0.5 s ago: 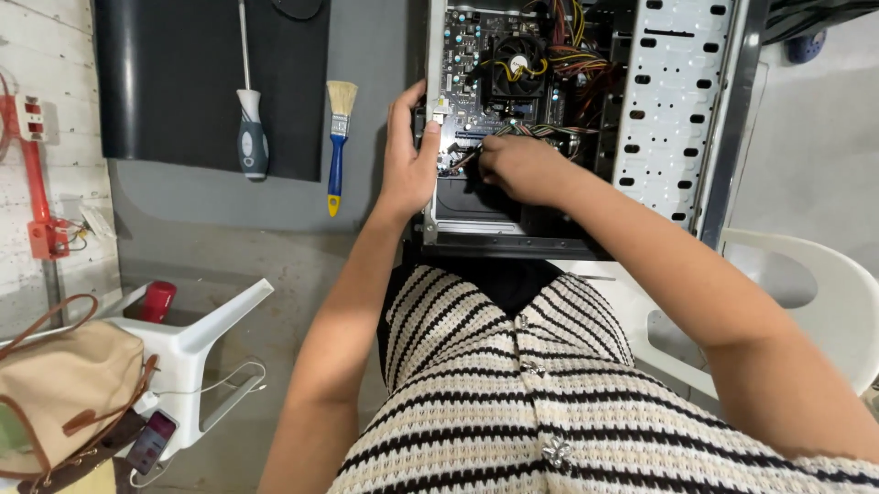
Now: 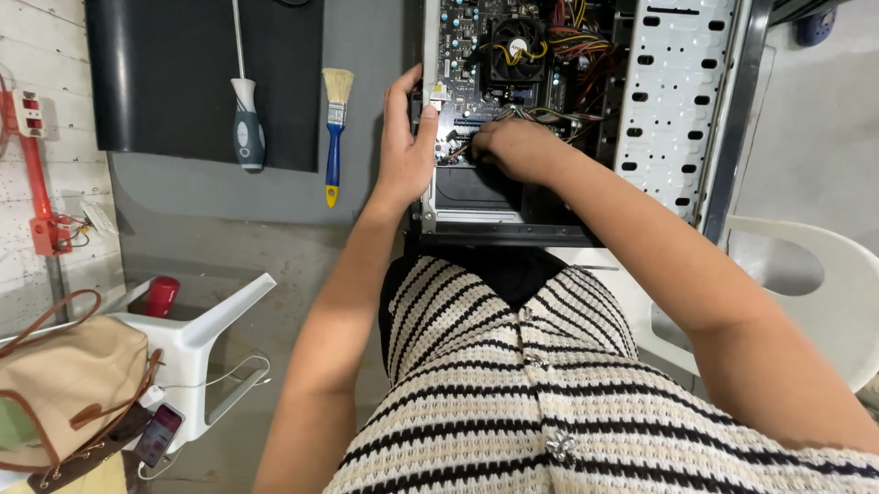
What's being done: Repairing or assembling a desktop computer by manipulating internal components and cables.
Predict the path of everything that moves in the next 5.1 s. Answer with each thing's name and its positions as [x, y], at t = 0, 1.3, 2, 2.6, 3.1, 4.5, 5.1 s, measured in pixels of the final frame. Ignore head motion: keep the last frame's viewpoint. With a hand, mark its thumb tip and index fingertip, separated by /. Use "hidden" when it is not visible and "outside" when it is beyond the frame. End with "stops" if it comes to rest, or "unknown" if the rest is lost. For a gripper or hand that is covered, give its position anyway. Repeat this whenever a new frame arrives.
bundle of thin multicolored wires: [525, 118] [529, 119] [525, 128] [527, 132] [498, 134] [505, 142] [505, 142]
left hand: [429, 106]/[421, 69] [426, 106]/[419, 72] [428, 104]/[417, 69] [425, 108]/[414, 67] [427, 110]/[416, 70] outside outside
right hand: [484, 161]/[478, 154] [483, 162]/[484, 157] [481, 165]/[479, 165] [476, 158]/[474, 163] [503, 156]/[502, 143] [523, 15]/outside [489, 3]/[480, 3]

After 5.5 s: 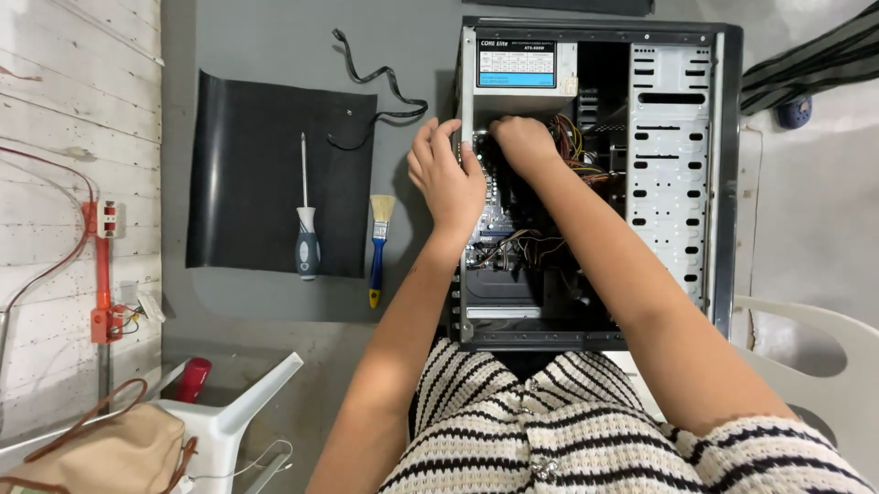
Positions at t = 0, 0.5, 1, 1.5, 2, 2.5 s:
open desktop computer case: [595, 184] [595, 184] [595, 184] [579, 188] [573, 195] [599, 191]
yellow and black power cable: [497, 129] [498, 133] [498, 137] [529, 167] stops
left hand: [467, 151]/[457, 128] [463, 145]/[457, 124] [466, 147]/[460, 127] [490, 147]/[458, 131] [486, 190]/[448, 185] [526, 235]/[474, 229]
right hand: [509, 135]/[501, 139] [508, 138]/[500, 139] [497, 145]/[496, 140] [667, 309]/[726, 283] [752, 291]/[769, 255] [798, 239]/[826, 215]

